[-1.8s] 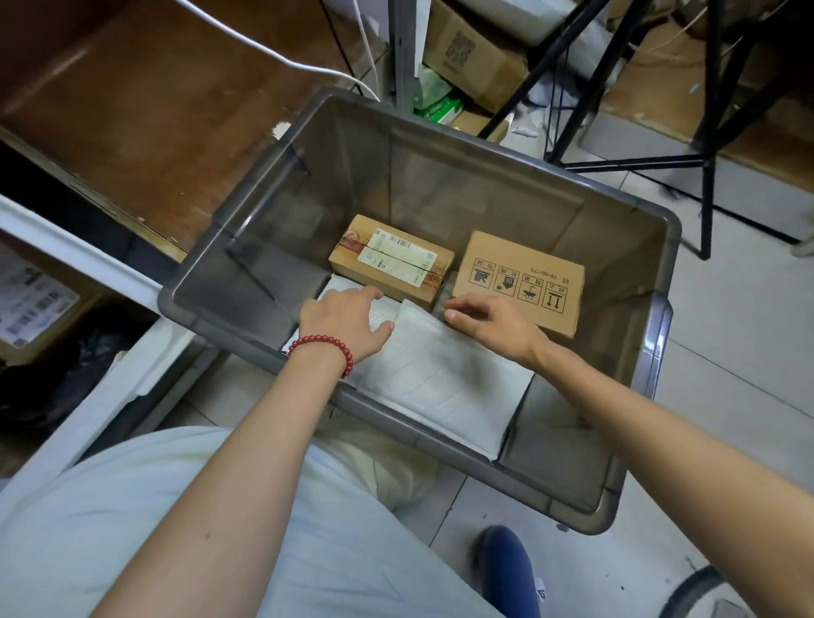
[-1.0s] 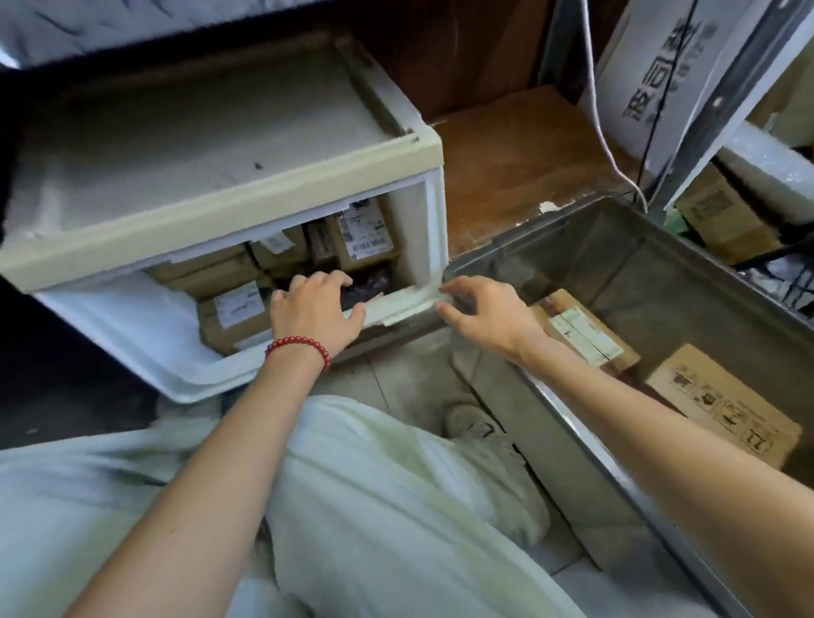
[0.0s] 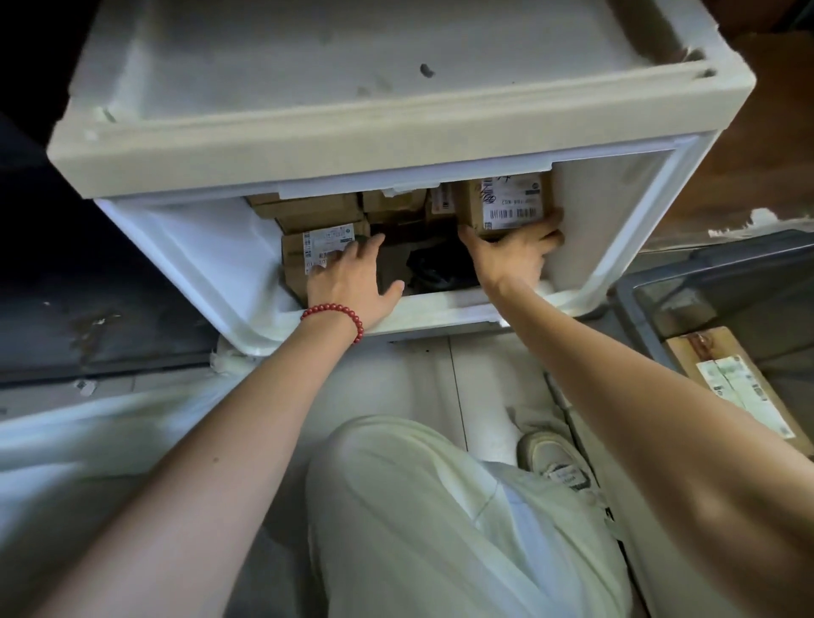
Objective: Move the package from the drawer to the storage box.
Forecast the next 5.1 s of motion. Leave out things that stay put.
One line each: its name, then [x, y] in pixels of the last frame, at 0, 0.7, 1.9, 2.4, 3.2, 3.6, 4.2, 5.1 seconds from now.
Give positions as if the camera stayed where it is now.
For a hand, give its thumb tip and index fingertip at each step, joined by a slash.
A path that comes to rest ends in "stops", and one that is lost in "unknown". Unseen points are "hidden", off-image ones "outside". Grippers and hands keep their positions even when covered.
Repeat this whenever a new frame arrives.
cardboard box with scribbled label: [509, 204] [522, 286] [508, 355] [521, 355] [543, 359] [642, 304] outside [688, 400]
left hand: [398, 275]/[378, 226] [398, 348]/[380, 270] [511, 358]/[434, 324] [544, 383]/[458, 312] [575, 337]/[470, 259] [694, 322]/[603, 278] outside [689, 406]/[676, 364]
right hand: [457, 227]/[557, 211] [485, 366]/[613, 318] [564, 385]/[607, 356] [658, 352]/[637, 331] [653, 368]/[626, 346] outside/[725, 369] outside [714, 443]/[737, 441]

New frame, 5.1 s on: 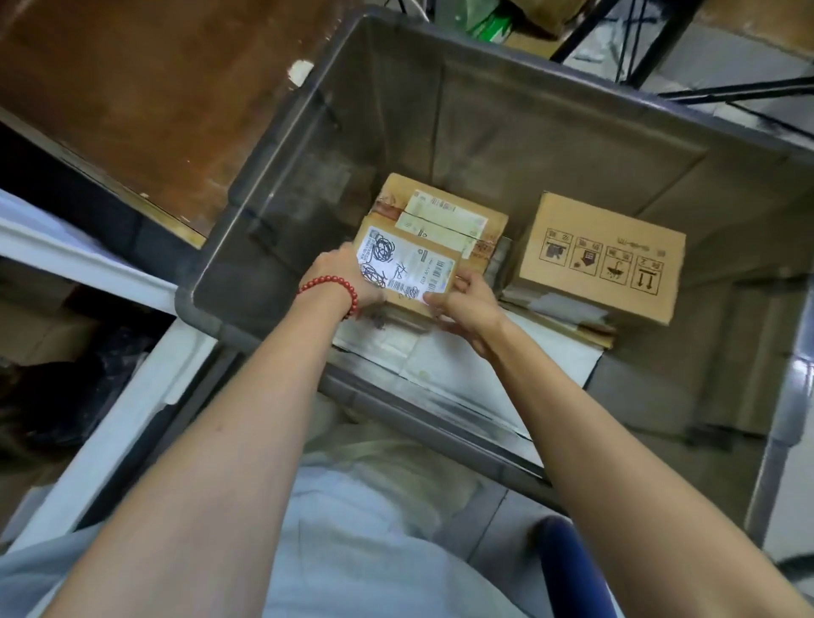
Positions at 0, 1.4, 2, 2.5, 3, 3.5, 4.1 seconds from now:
flat cardboard box with red-and-white sticker: [1, 321] [1, 321] [1, 321] [12, 358] [47, 532] [43, 566] [73, 534]
left hand: [384, 295]/[358, 263] [144, 407]/[95, 366] [11, 545]/outside outside outside outside outside
right hand: [423, 302]/[446, 274] [212, 373]/[203, 299] [47, 426]/[45, 325] [17, 362]/[61, 320] [122, 543]/[146, 467] [122, 505]/[168, 472] [157, 450]/[159, 427]

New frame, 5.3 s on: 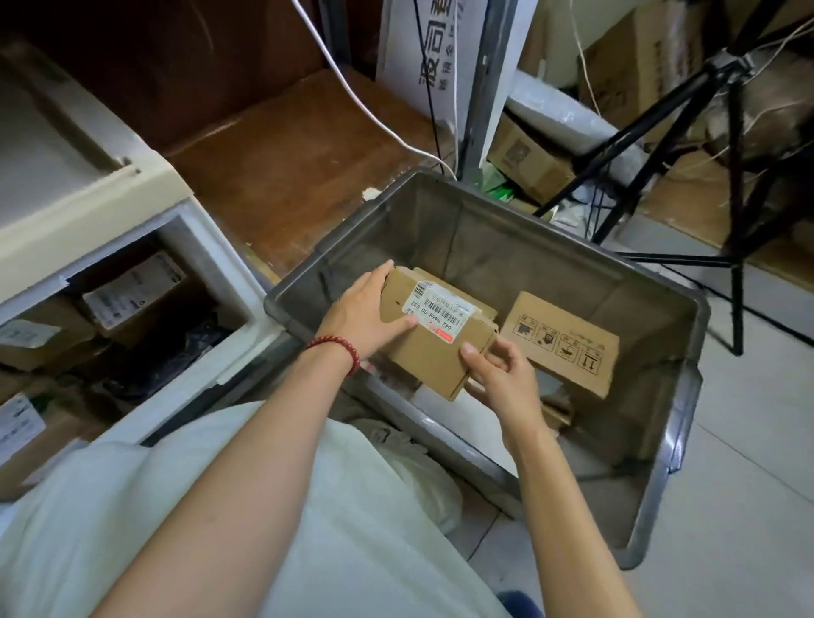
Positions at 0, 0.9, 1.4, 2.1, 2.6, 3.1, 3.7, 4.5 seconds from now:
flat cardboard box with red-and-white sticker: [435, 331] [393, 375] [403, 339] [430, 285] stops
left hand: [419, 314]/[390, 256] [384, 303]/[375, 284] [381, 296]/[374, 281] [388, 292]/[382, 276] [383, 305]/[378, 283] [252, 369]/[229, 336] [36, 481]/outside [163, 375]/[125, 357]
right hand: [466, 344]/[481, 332] [410, 382]/[430, 377] [413, 355]/[418, 365] [451, 290]/[442, 297] [434, 306]/[449, 279] [310, 346]/[314, 299] [161, 393]/[141, 348] [201, 325]/[200, 317]

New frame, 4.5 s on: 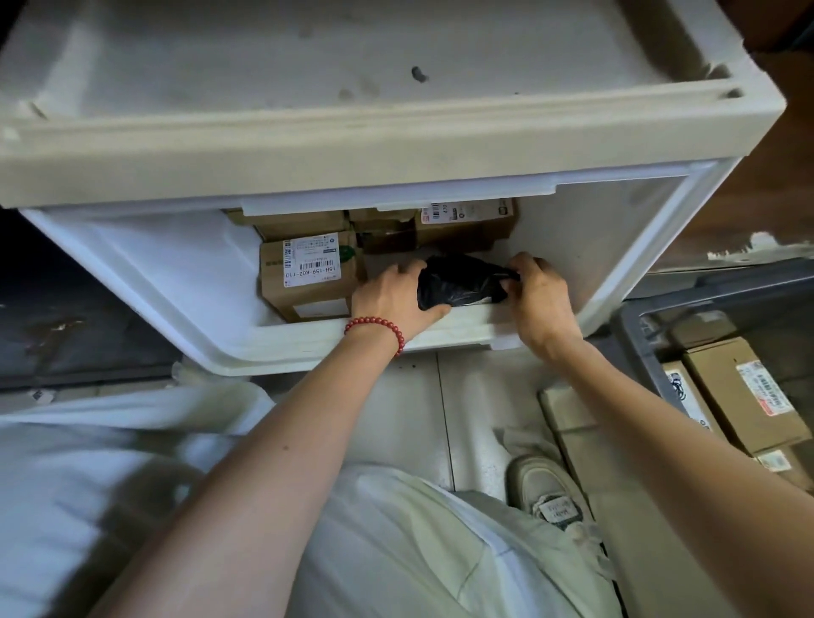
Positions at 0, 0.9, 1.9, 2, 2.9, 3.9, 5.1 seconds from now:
black plastic mailer bag: [463, 280] [528, 342] [581, 461] [596, 452] [759, 504] outside outside
left hand: [450, 302]/[423, 260] [472, 343]/[462, 310] [553, 425]/[517, 303] [564, 452]/[530, 318] [668, 455]/[630, 343] outside outside
right hand: [512, 278]/[510, 267] [616, 330]/[606, 325] [611, 458]/[612, 424] [621, 448]/[630, 413] [694, 484]/[768, 435] outside outside/[723, 590]

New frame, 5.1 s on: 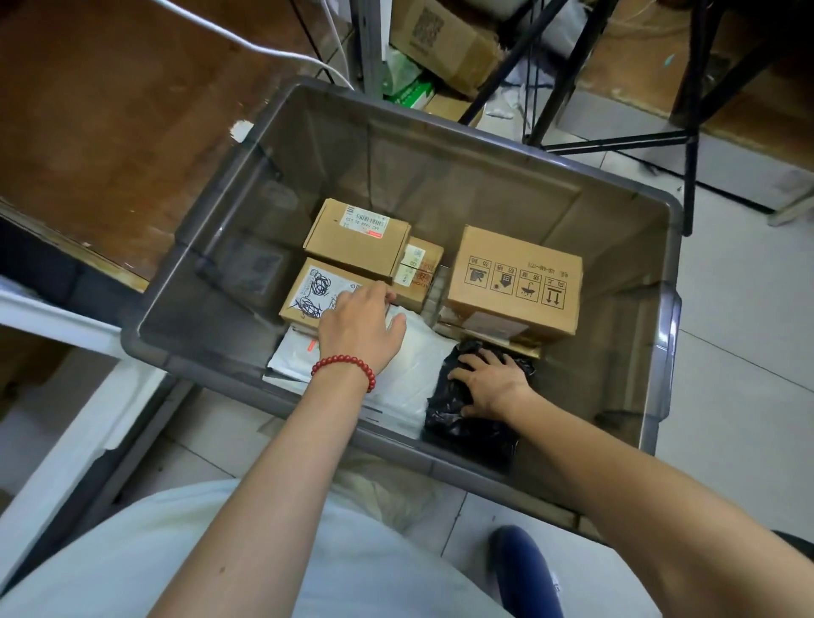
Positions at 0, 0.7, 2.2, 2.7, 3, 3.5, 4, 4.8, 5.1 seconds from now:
small cardboard box with green print: outside outside outside outside outside outside [25, 387] [350, 245] [381, 241]
left hand: [401, 306]/[392, 290] [276, 290]/[257, 275] outside outside outside outside outside [367, 298]/[303, 253] [371, 258]/[350, 244]
right hand: [460, 407]/[447, 367] [364, 318]/[378, 283] outside outside outside outside [95, 374]/[73, 305] [374, 268]/[393, 247] [387, 261]/[407, 232]

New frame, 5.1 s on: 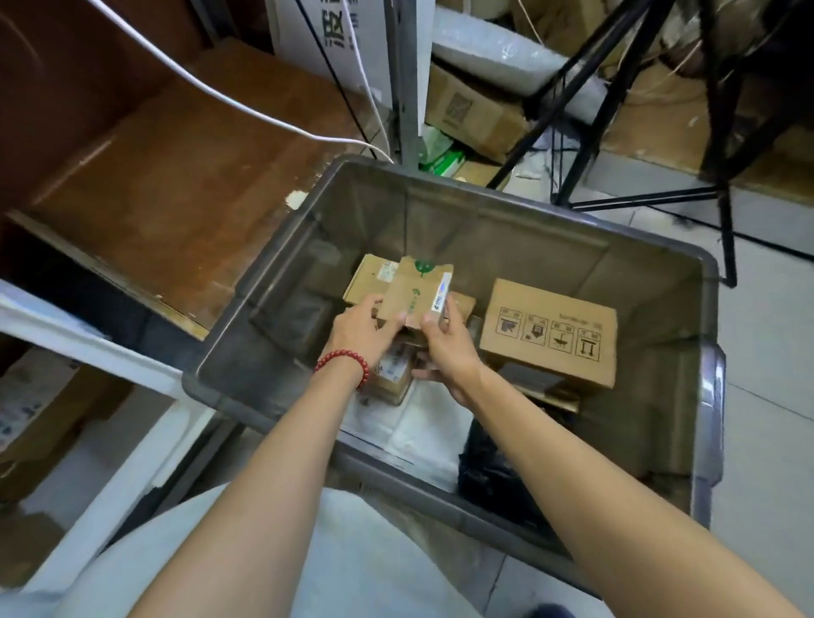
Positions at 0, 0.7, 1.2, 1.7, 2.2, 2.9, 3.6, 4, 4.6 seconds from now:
small cardboard box with green print: [416, 294] [438, 305] [459, 313] stops
left hand: [406, 310]/[387, 297] [386, 323]/[376, 299] [391, 316]/[382, 289] [386, 314]/[371, 288] [255, 342]/[234, 327] outside outside outside outside
right hand: [421, 313]/[440, 286] [429, 337]/[439, 342] [458, 338]/[470, 363] [410, 348]/[429, 353] [292, 332]/[304, 298] outside/[31, 504] outside/[9, 517] outside/[22, 529] outside

